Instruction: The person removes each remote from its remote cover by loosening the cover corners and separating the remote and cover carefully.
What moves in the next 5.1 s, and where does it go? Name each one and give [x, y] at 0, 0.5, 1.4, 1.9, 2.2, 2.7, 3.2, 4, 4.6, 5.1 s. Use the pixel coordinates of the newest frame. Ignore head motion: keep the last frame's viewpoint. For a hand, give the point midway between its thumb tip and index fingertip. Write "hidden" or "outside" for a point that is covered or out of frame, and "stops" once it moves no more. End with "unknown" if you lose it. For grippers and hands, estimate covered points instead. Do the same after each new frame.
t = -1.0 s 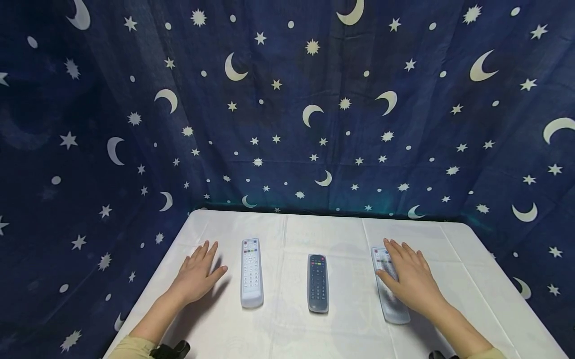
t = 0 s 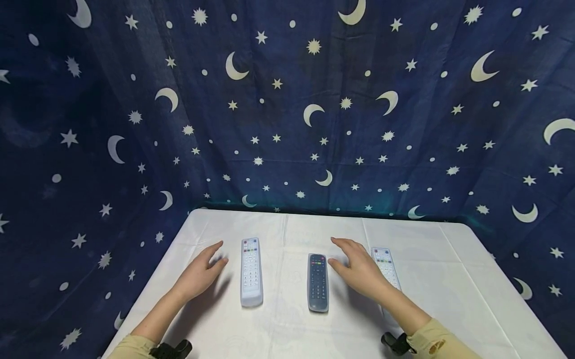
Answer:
white remote control: [252, 271] [252, 271] [252, 271] [251, 271] [251, 271] [257, 268] [267, 260] [271, 251] stops
translucent silicone remote cover: [252, 273] [252, 273] [252, 273] [251, 273] [251, 273] [257, 270] [267, 262] [271, 253] stops
left hand: [223, 251] [228, 253] [235, 260] [241, 266] [243, 267] [251, 260] [259, 253] [264, 244] [264, 245] [263, 249]
right hand: [332, 251] [302, 250] [269, 258] [264, 263] [262, 265] [266, 262] [276, 252] [280, 245] [279, 247] [278, 249]

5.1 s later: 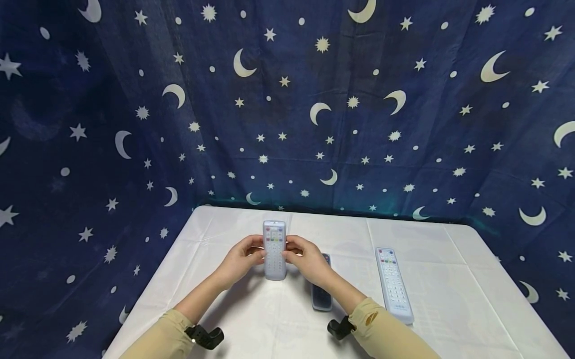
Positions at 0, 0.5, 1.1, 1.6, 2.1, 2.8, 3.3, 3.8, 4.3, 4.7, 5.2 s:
white remote control: [275, 250] [275, 252] [267, 260] [272, 261] [274, 261] [278, 258] [277, 258] [275, 257] stops
left hand: [268, 247] [259, 248] [265, 257] [267, 258] [269, 257] [271, 255] [270, 257] [268, 257] [264, 238] stops
right hand: [282, 248] [283, 248] [278, 259] [283, 258] [291, 247] [287, 247] [286, 248] [284, 249] [283, 250] [283, 251] [284, 244]

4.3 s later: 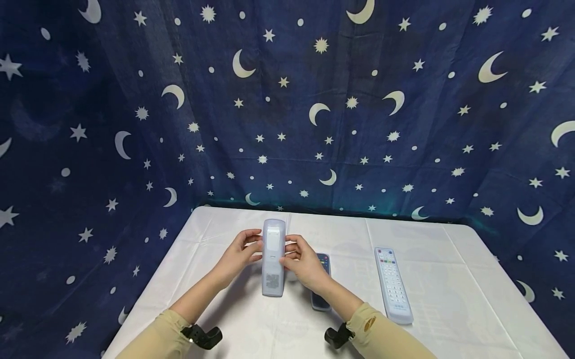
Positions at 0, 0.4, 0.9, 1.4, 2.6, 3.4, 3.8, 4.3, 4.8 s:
right hand: [283, 250] [283, 251] [283, 244] [284, 235] [284, 238] [284, 239] [284, 244] [285, 242] [285, 248]

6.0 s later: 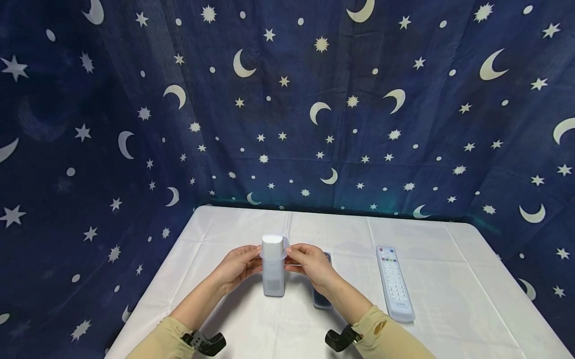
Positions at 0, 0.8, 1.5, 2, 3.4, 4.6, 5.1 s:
right hand: [287, 252] [287, 252] [287, 252] [287, 253] [290, 258] [278, 233] [277, 235]

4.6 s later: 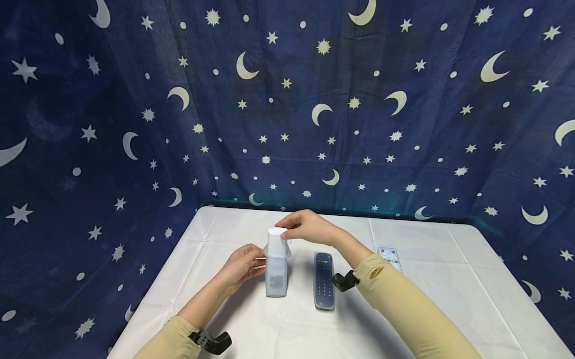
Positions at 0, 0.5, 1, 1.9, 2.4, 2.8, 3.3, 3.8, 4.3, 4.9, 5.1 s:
left hand: [266, 254] [269, 246] [270, 255] [268, 259] [269, 256] [267, 252] [269, 252] [266, 260] [265, 268] [278, 262] [285, 261]

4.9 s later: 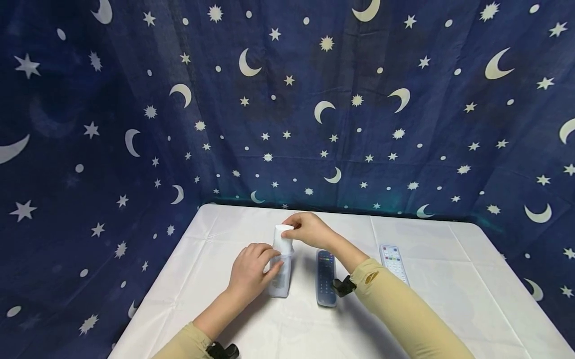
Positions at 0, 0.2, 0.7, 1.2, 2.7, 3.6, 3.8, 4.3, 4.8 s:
left hand: [281, 260] [288, 259] [288, 256] [289, 267] [271, 255] [269, 268] [268, 264] [289, 267] [290, 262]

